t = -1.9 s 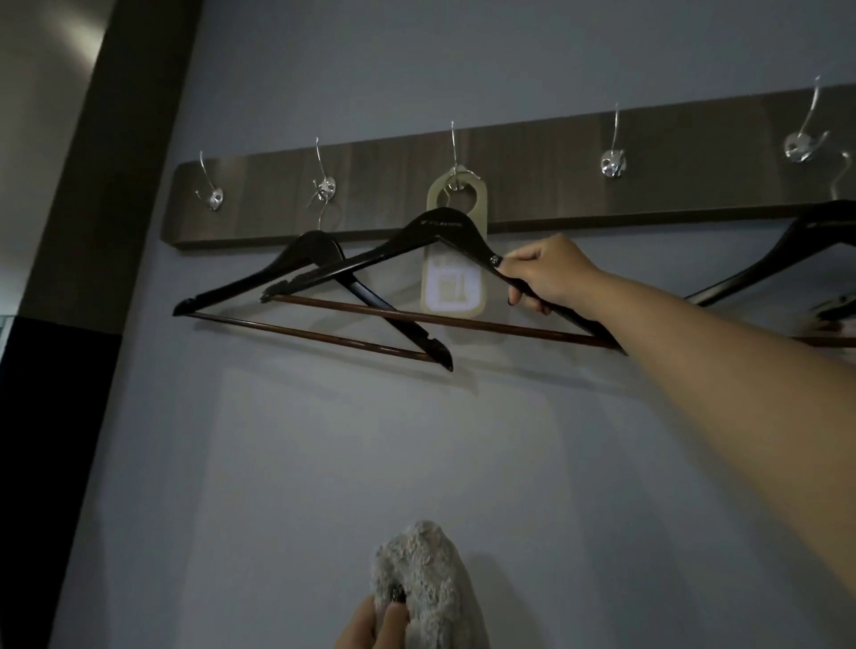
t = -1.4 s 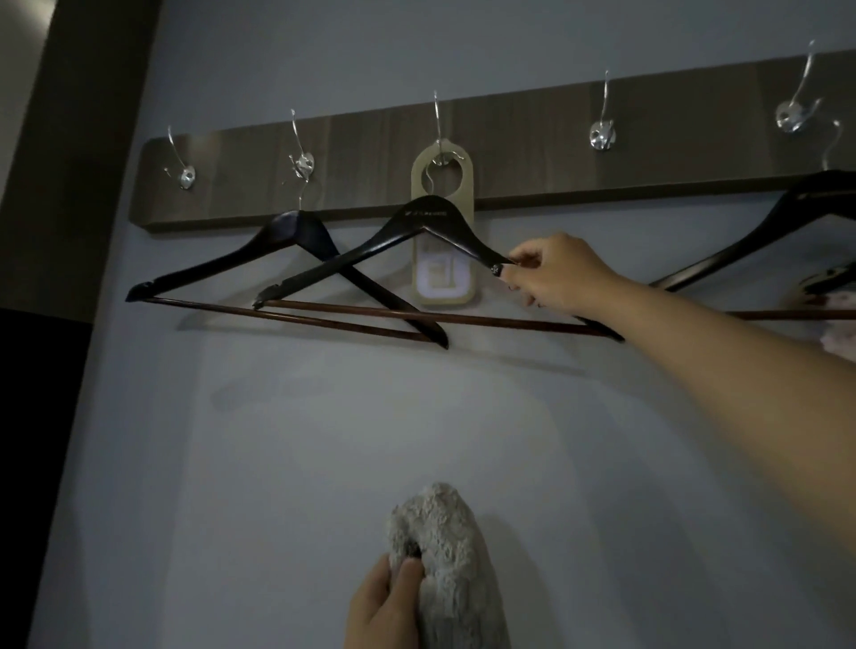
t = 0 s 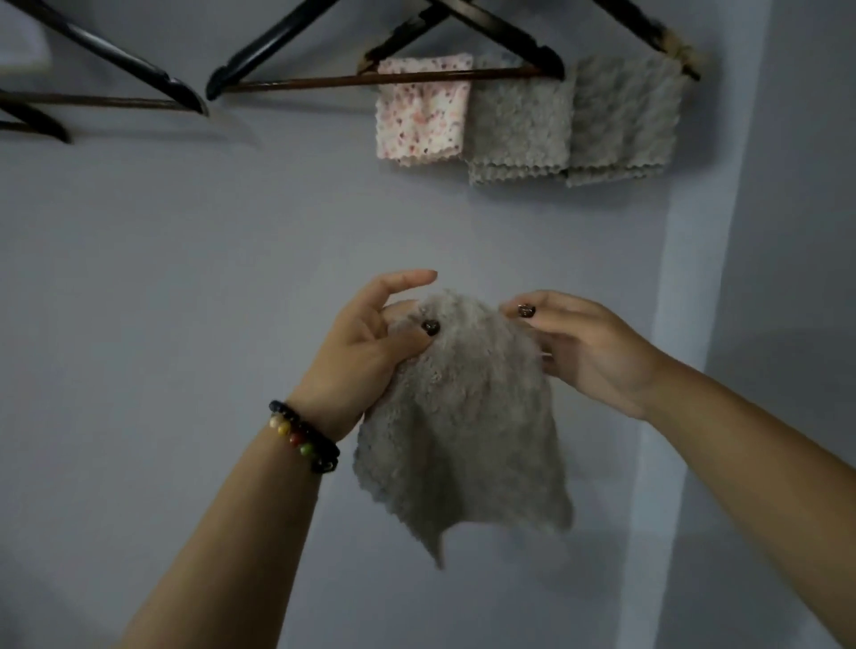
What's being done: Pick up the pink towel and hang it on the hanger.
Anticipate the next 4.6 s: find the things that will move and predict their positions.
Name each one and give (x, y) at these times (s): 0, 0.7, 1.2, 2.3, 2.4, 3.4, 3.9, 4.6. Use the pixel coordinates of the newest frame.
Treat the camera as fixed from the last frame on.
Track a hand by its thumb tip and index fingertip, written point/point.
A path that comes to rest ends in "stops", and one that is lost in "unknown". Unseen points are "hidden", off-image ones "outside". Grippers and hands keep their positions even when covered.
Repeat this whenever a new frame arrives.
grey textured cloth: (461, 422) (351, 473) (405, 445) (449, 413) (444, 417) (435, 450) (367, 417) (397, 412)
left hand: (426, 333)/(437, 281) (352, 344)/(348, 306) (301, 362)/(290, 369) (398, 303)/(418, 323) (403, 303)/(422, 322) (379, 326)/(402, 316) (347, 305)/(354, 297) (340, 302)/(347, 299)
right hand: (509, 326)/(502, 316) (390, 390)/(390, 388) (444, 337)/(445, 320) (444, 289)/(445, 296) (442, 292)/(435, 294) (397, 314)/(415, 316) (439, 350)/(458, 358) (462, 331)/(484, 326)

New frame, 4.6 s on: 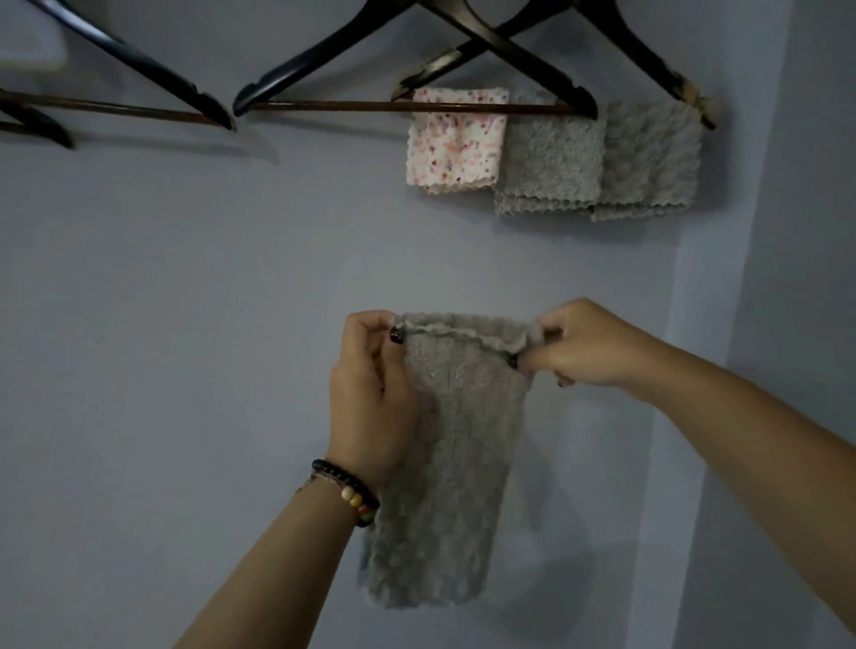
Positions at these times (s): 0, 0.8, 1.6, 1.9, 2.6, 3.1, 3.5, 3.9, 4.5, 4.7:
grey textured cloth: (448, 455) (450, 292) (500, 165) (504, 156) (543, 149) (540, 138) (506, 156) (489, 151) (502, 146) (522, 144)
black wooden hanger: (417, 13) (417, 13) outside outside outside outside stops
left hand: (390, 334)/(400, 331) (387, 163)/(395, 162) (432, 71)/(413, 107) (443, 48)/(415, 90) (463, 105)/(460, 96) (475, 132)/(491, 123) (467, 161)/(475, 147) (443, 176)/(460, 168) (479, 109)/(487, 115) (483, 117)/(491, 123)
right hand: (512, 366)/(531, 360) (466, 269)/(454, 210) (483, 131)/(500, 57) (483, 99)/(506, 18) (464, 26)/(479, 77) outside (558, 150)/(546, 126) (540, 140)/(535, 129) (551, 92)/(564, 133) (564, 94)/(565, 95)

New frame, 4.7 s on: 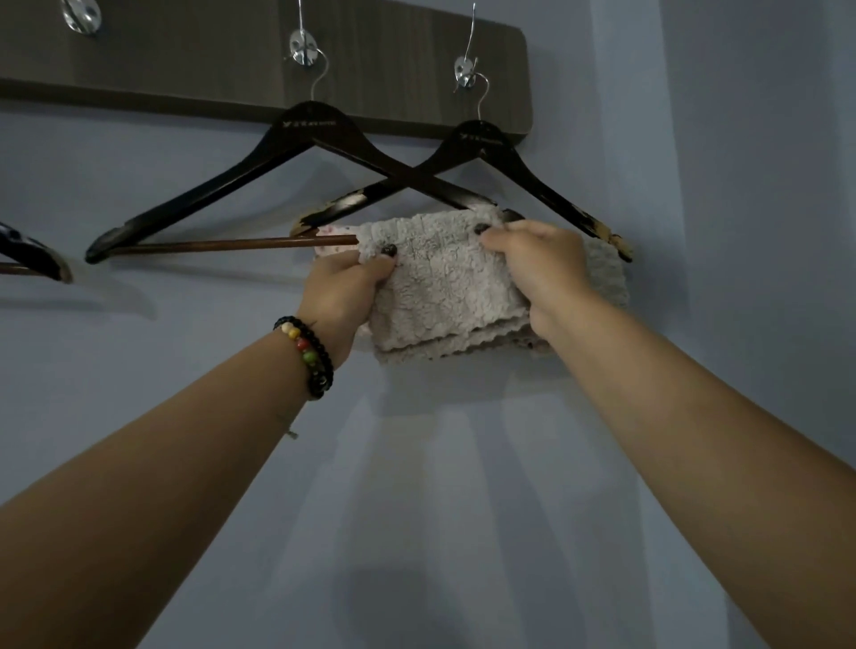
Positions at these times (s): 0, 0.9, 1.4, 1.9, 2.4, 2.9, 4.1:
grey textured cloth: (441, 284) (410, 297) (399, 308) stops
left hand: (391, 259)/(401, 265) (364, 282)/(333, 284) (330, 461)/(337, 449) outside unknown
right hand: (477, 237)/(478, 238) (455, 286)/(471, 279) (452, 462)/(457, 437) outside unknown

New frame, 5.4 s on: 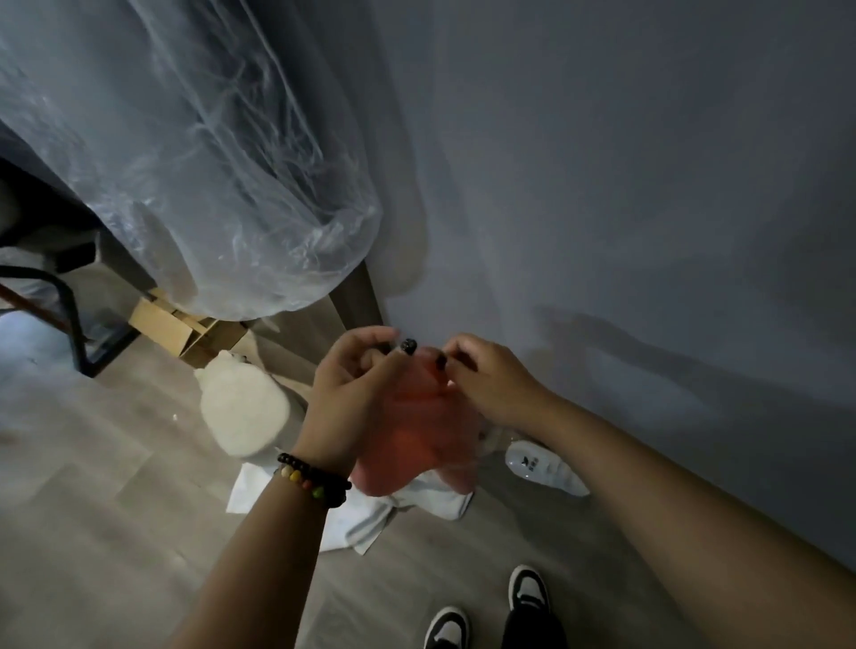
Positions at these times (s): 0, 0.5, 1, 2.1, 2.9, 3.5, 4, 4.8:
pink towel: (417, 428) (585, 542) outside hidden hidden hidden hidden hidden
left hand: (407, 351)/(404, 339) (434, 493)/(447, 469) unknown
right hand: (443, 358)/(437, 369) (710, 353)/(745, 428) unknown

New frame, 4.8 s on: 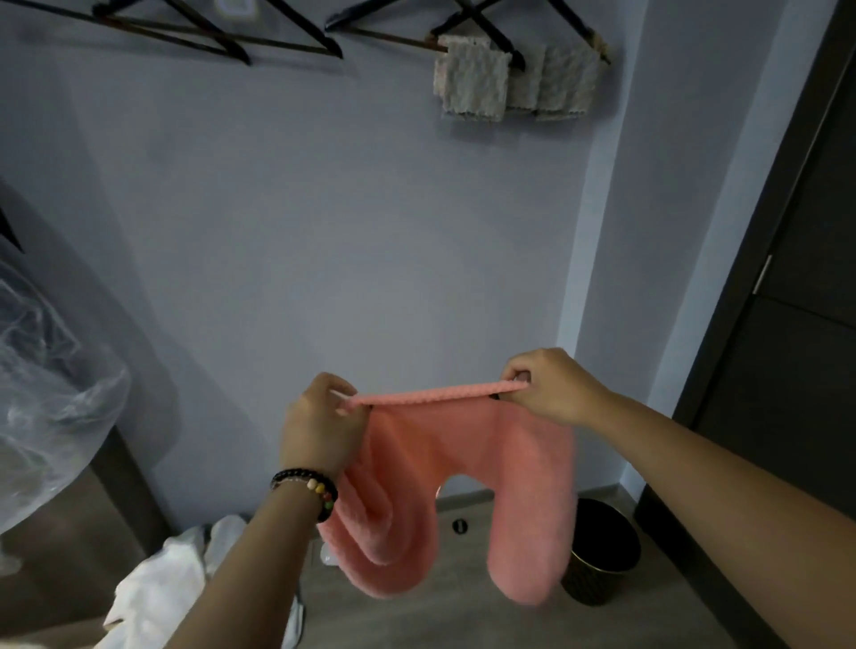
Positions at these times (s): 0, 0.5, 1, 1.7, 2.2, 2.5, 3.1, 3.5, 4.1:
pink towel: (448, 462) (403, 556) (389, 559) (396, 605) (371, 574) (369, 593) (345, 575) (399, 552) (421, 506)
left hand: (359, 402)/(358, 392) (343, 496)/(337, 506) (292, 532)/(278, 528) (363, 496)/(354, 481) (350, 489)/(326, 490) (327, 496)/(314, 493) (339, 506)/(342, 499) (396, 560)/(382, 551) (346, 562)/(317, 558)
right hand: (503, 392)/(503, 395) (422, 493)/(432, 483) (467, 489)/(470, 481) (419, 499)/(436, 510) (366, 479)/(354, 475) (347, 469)/(344, 438) (356, 444)/(354, 440) (377, 421)/(379, 419) (469, 357)/(470, 356)

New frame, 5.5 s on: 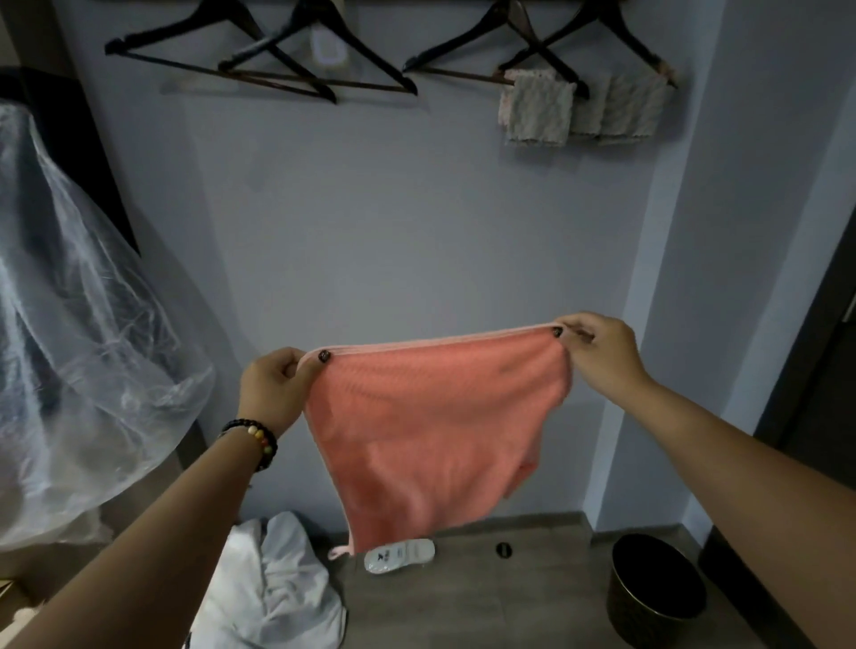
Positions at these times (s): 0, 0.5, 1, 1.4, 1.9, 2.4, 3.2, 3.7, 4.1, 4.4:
pink towel: (428, 428) (476, 487) (460, 518) (432, 496) (376, 498) (372, 471) (421, 466) (405, 495) (408, 483) (412, 465)
left hand: (319, 352)/(312, 377) (406, 385)/(418, 374) (464, 379)/(464, 396) (434, 347)/(436, 365) (323, 334)/(325, 346) (262, 382)/(266, 394) (307, 411)/(305, 407) (274, 407)/(273, 406) (278, 409)/(277, 409) (288, 407)/(286, 408)
right hand: (563, 330)/(552, 326) (442, 361)/(450, 353) (476, 377)/(481, 380) (445, 430)/(448, 429) (444, 504)/(448, 507) (490, 460)/(489, 455) (547, 435)/(548, 425) (532, 436)/(521, 431) (537, 421)/(544, 422) (545, 420)/(543, 420)

